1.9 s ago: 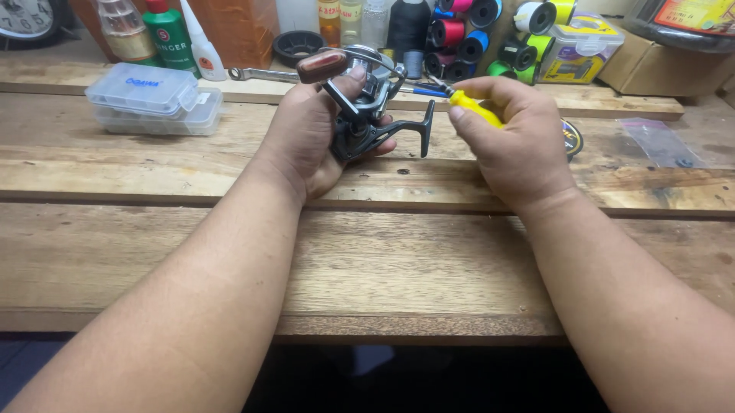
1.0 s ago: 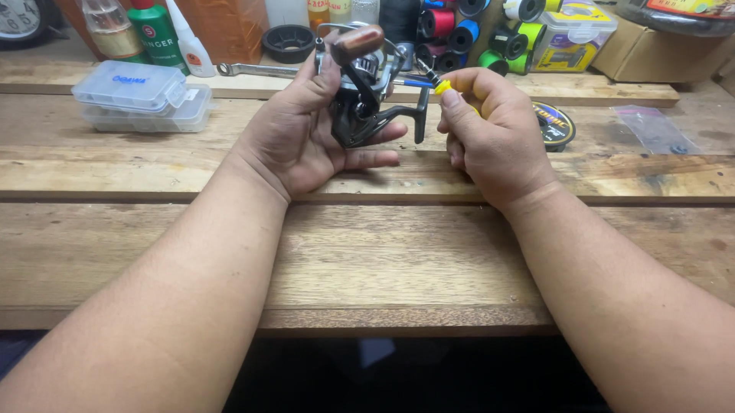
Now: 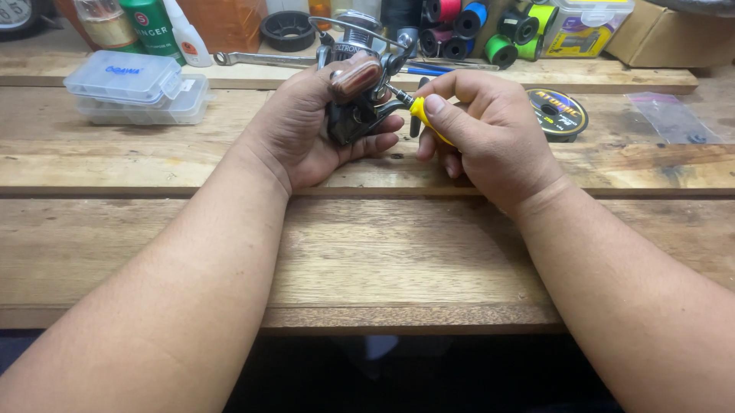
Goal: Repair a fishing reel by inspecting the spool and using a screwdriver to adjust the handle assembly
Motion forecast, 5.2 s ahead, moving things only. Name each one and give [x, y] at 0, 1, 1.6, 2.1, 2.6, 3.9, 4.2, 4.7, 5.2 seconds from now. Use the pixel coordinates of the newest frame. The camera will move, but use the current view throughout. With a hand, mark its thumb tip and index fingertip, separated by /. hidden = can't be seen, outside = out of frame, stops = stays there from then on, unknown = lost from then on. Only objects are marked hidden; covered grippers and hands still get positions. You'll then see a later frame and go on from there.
yellow-handled screwdriver: [423, 110] [445, 124] [426, 116] [436, 111] [433, 114] [432, 114] [428, 123] [423, 119] [436, 120]
left hand: [369, 60]/[376, 70] [388, 100]/[364, 52] [384, 87]/[372, 74] [383, 79]/[368, 73] [376, 77]/[368, 74] [382, 83]/[363, 59] [383, 84]/[373, 71] stops
right hand: [423, 100]/[413, 105] [438, 99]/[451, 131] [422, 95]/[429, 115] [415, 117]/[432, 112] [407, 125]/[432, 114] [411, 118]/[436, 118] [417, 99]/[412, 141] [423, 98]/[418, 139] [430, 90]/[417, 138]

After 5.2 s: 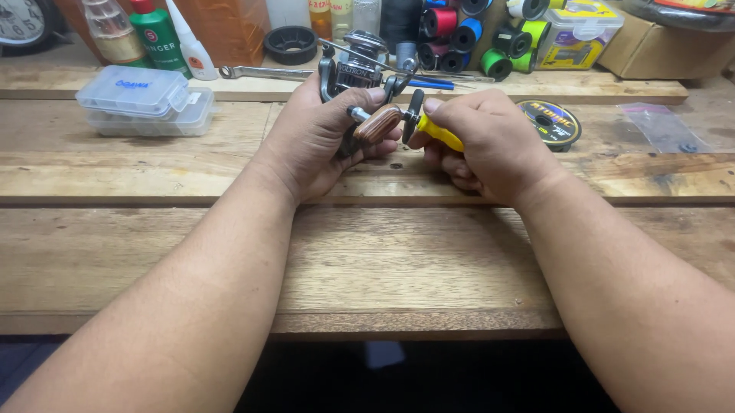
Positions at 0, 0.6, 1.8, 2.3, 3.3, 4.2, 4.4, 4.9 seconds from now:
yellow-handled screwdriver: [433, 130] [433, 127] [414, 119] [427, 127] [427, 132] stops
left hand: [382, 92]/[373, 86] [381, 98]/[369, 83] [382, 92]/[379, 85] [378, 88]/[378, 85] [381, 90]/[380, 86] [380, 91]/[378, 85] [379, 90]/[382, 86] [374, 77]/[371, 76]
right hand: [427, 101]/[415, 147] [409, 136]/[427, 128] [410, 123]/[414, 111] [409, 134]/[415, 115] [411, 140]/[405, 109] [410, 137]/[398, 113] [417, 141]/[399, 113] [422, 141]/[396, 115]

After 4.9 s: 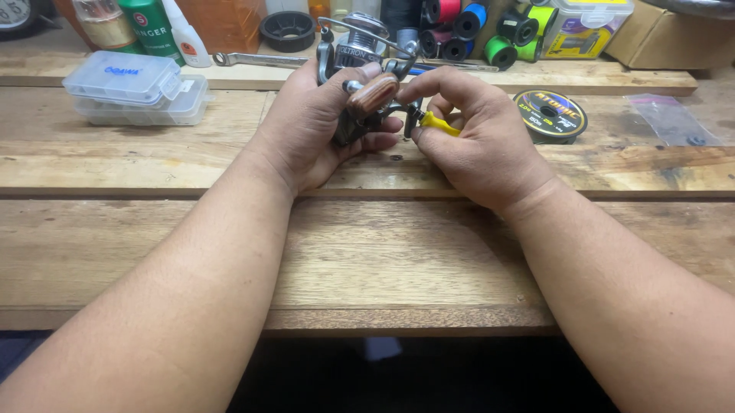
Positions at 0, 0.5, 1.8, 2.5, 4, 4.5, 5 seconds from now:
spinning fishing reel: [357, 78] [352, 83] [369, 88] [397, 108] [413, 103] [410, 93] [399, 81]
yellow-handled screwdriver: [433, 122] [481, 97] [453, 117] hidden [453, 116] [452, 115] [453, 110]
left hand: [378, 62]/[375, 62] [369, 58]/[370, 61] [339, 39]/[377, 61] [375, 60]/[367, 72] [435, 121]/[404, 86] [429, 101]/[398, 77] [395, 69]/[384, 66]
right hand: [428, 131]/[401, 103] [482, 112]/[460, 86] [426, 128]/[424, 92] [419, 134]/[416, 112] [436, 121]/[436, 119] [427, 119]/[427, 119] [437, 118]/[444, 107]

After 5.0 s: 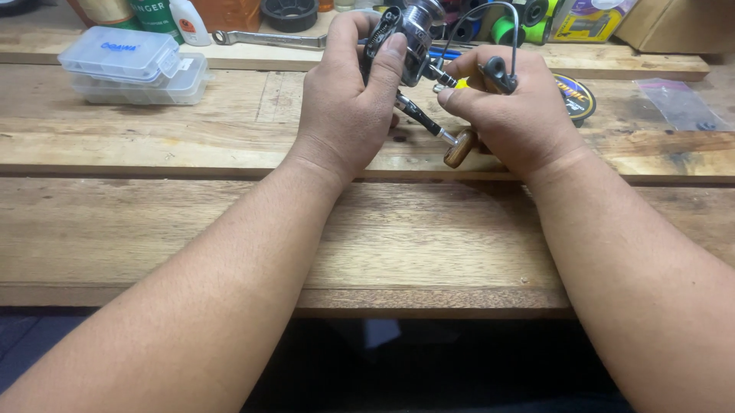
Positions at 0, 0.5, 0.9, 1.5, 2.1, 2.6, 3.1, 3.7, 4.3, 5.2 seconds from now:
spinning fishing reel: [402, 52] [392, 49] [377, 51] [372, 59] [377, 59] [379, 57] [375, 51] [375, 55] stops
yellow-handled screwdriver: [457, 85] [481, 81] [472, 81] [442, 70] [457, 80] [448, 72] [441, 65] [458, 69] [463, 78] [457, 77]
left hand: [399, 38]/[386, 36] [370, 24]/[373, 33] [339, 13]/[359, 26] [324, 9]/[358, 29] [325, 6]/[355, 35] [330, 6]/[358, 33] [324, 3]/[351, 34] stops
right hand: [440, 94]/[448, 82] [460, 77]/[462, 74] [463, 99]/[465, 69] [443, 70]/[433, 81] [456, 54]/[451, 105] [454, 55]/[457, 99] [444, 59]/[429, 69] [435, 68]/[432, 57] [439, 69]/[445, 96] [428, 79]/[443, 79]

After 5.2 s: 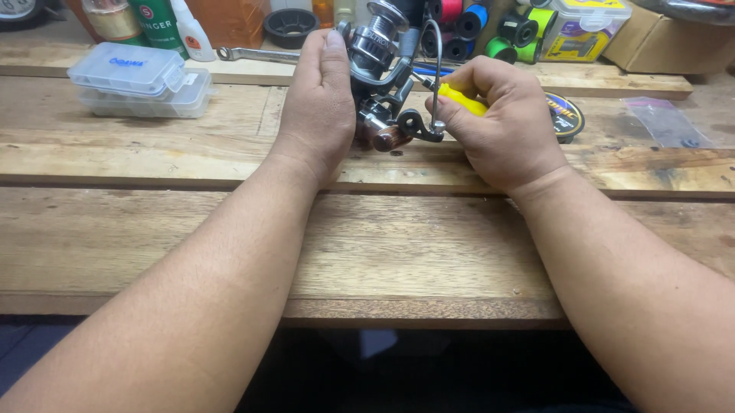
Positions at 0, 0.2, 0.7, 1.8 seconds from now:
right hand: [428, 100]/[443, 100] [447, 68]/[427, 111] [436, 88]/[451, 94] [435, 102]/[454, 99]

